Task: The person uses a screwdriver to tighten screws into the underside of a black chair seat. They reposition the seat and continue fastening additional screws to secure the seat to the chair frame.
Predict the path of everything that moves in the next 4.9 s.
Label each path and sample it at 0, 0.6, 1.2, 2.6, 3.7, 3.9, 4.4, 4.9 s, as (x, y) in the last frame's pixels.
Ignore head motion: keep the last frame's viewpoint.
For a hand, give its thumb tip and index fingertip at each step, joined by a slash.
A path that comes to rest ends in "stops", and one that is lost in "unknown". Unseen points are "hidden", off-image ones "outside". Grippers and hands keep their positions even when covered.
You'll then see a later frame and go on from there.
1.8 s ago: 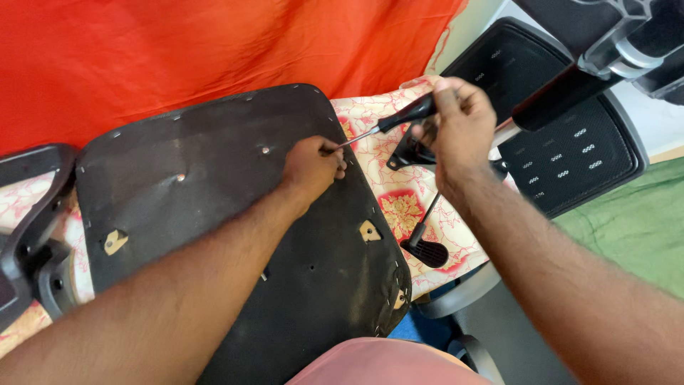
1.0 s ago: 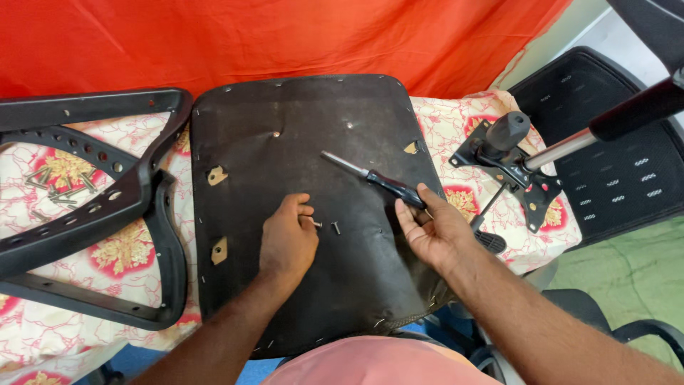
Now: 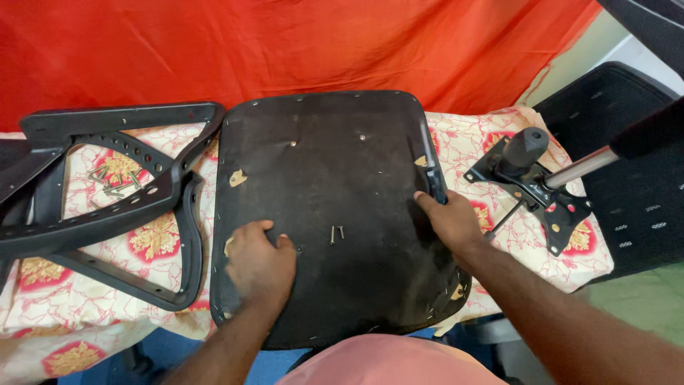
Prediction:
black-handled screwdriver: (433, 176) (441, 179) (438, 186) (449, 201) (307, 210) (263, 196) (256, 187) (261, 177)
black chair seat: (337, 212) (312, 212) (310, 223) (320, 240) (257, 285) (257, 285) (275, 264) (284, 248)
left hand: (283, 240)/(266, 226) (219, 231)/(178, 237) (195, 214)/(188, 242) (214, 239)/(201, 261) (248, 209)/(247, 178) (262, 210)/(268, 192) (228, 222)/(217, 205) (227, 247)/(218, 223)
right hand: (419, 196)/(426, 212) (427, 192)/(424, 191) (428, 187)/(418, 187) (435, 215)/(435, 214) (313, 229)/(325, 208) (255, 214)/(268, 192) (252, 180)/(274, 160) (254, 173)/(277, 148)

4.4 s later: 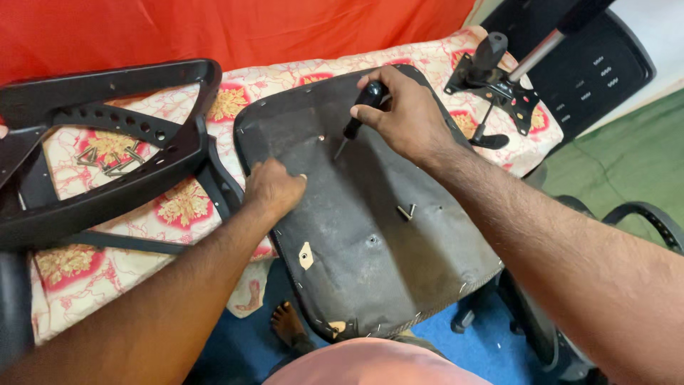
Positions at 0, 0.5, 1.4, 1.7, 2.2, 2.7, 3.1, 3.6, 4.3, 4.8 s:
black-handled screwdriver: (356, 121) (355, 111) (333, 80) (325, 83) (320, 91) (316, 102) (309, 99) (305, 96) stops
black chair seat: (369, 196) (366, 183) (351, 193) stops
silver screw: (321, 138) (321, 138) (321, 138) (315, 145) (311, 144) (305, 150) (306, 148) (304, 144) (300, 144) (298, 142)
left hand: (305, 174)/(281, 163) (314, 196)/(289, 180) (326, 103)/(321, 98) (328, 99)/(322, 95) (328, 104)/(329, 93) (326, 91)/(335, 72) (326, 94)/(328, 73) (325, 87)/(334, 85) (316, 86)/(324, 74) (313, 76)/(322, 65)
right hand: (354, 114)/(366, 90) (351, 108)/(363, 79) (317, 74)/(336, 51) (313, 71)/(333, 48) (315, 62)/(332, 54) (322, 70)/(339, 59) (317, 63)/(316, 49) (320, 57)/(321, 54) (311, 49)/(316, 55) (313, 45)/(321, 54)

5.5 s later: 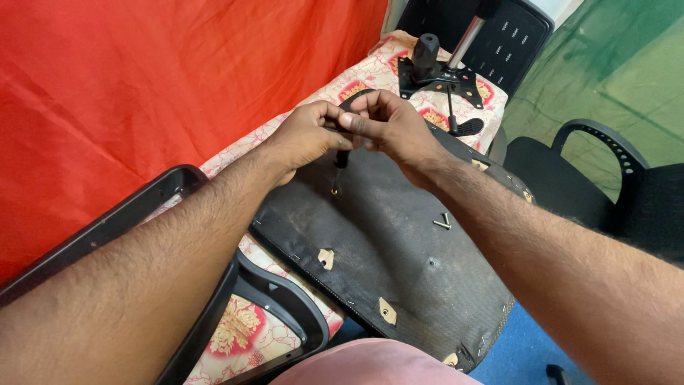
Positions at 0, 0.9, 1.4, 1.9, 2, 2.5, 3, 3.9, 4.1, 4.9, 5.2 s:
black-handled screwdriver: (342, 155) (342, 153) (343, 145) (356, 134) (358, 132) (377, 131) (378, 126) (376, 127) (371, 127) (368, 134) (372, 134)
silver screw: (333, 191) (333, 192) (336, 184) (347, 175) (351, 173) (376, 166) (382, 164) (376, 164) (372, 167) (363, 178) (365, 175)
left hand: (350, 139)/(352, 121) (355, 137)/(354, 125) (354, 130)/(348, 121) (365, 112)/(364, 106) (368, 111)/(364, 105) (389, 116)/(378, 108) (386, 111)/(377, 107) (383, 110)/(371, 99) (382, 107)/(375, 104) (385, 112)/(375, 113) (389, 112)/(377, 113)
right hand: (347, 116)/(351, 111) (351, 119)/(344, 114) (354, 108)/(352, 105) (367, 95)/(361, 97) (370, 91)/(361, 96) (382, 94)/(378, 94) (386, 85)/(372, 85) (382, 86)/(383, 89) (379, 83)/(368, 88) (377, 85)/(369, 88) (382, 87)/(376, 92)

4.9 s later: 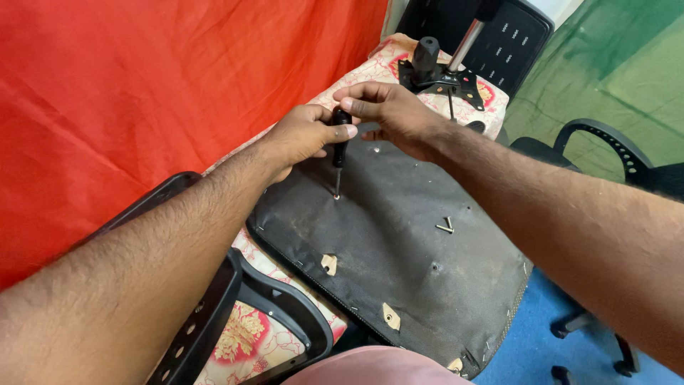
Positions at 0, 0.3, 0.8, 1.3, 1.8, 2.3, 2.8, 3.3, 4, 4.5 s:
left hand: (355, 130)/(348, 129) (359, 130)/(350, 129) (359, 131)/(351, 125) (352, 128)/(351, 120) (354, 121)/(355, 121) (362, 126)/(355, 125) (355, 120)/(358, 118) (358, 122)/(362, 115) (361, 125)/(365, 121) (365, 137)/(353, 128)
right hand: (346, 103)/(339, 105) (351, 104)/(346, 109) (351, 101)/(346, 108) (357, 96)/(342, 105) (358, 107)/(346, 105) (351, 104)/(354, 107) (363, 94)/(348, 103) (360, 102)/(345, 108) (364, 103)/(350, 112) (356, 117)/(356, 117)

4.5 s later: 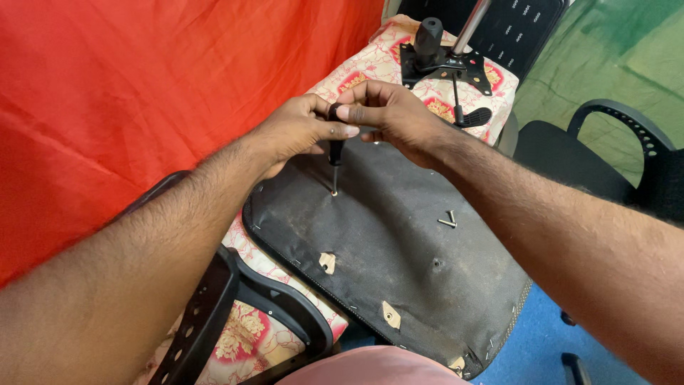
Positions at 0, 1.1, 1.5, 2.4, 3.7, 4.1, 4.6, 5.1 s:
left hand: (353, 129)/(341, 120) (350, 119)/(354, 113) (344, 124)/(348, 116) (344, 127)/(342, 118) (341, 129)/(341, 113) (352, 131)/(344, 120) (346, 127)/(343, 114) (349, 123)/(352, 113)
right hand: (341, 109)/(342, 109) (349, 102)/(340, 98) (343, 103)/(337, 94) (334, 100)/(332, 94) (343, 105)/(333, 96) (341, 104)/(342, 96) (342, 102)/(340, 89) (355, 95)/(335, 94)

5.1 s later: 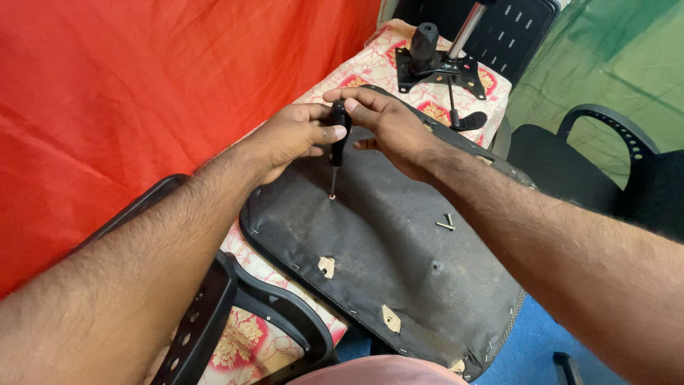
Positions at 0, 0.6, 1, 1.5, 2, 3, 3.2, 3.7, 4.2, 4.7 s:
left hand: (343, 129)/(346, 120) (345, 121)/(352, 113) (347, 133)/(344, 120) (343, 123)/(344, 120) (344, 126)/(348, 124) (338, 124)/(337, 114) (337, 132)/(333, 127) (336, 126)/(340, 119) (339, 136)/(333, 127) (336, 133)/(338, 126)
right hand: (349, 101)/(330, 100) (350, 98)/(335, 101) (340, 103)/(341, 90) (349, 95)/(343, 87) (340, 101)/(331, 95) (339, 104)/(330, 101) (332, 100)/(328, 98) (340, 99)/(326, 101) (332, 107)/(332, 102) (335, 99)/(330, 102)

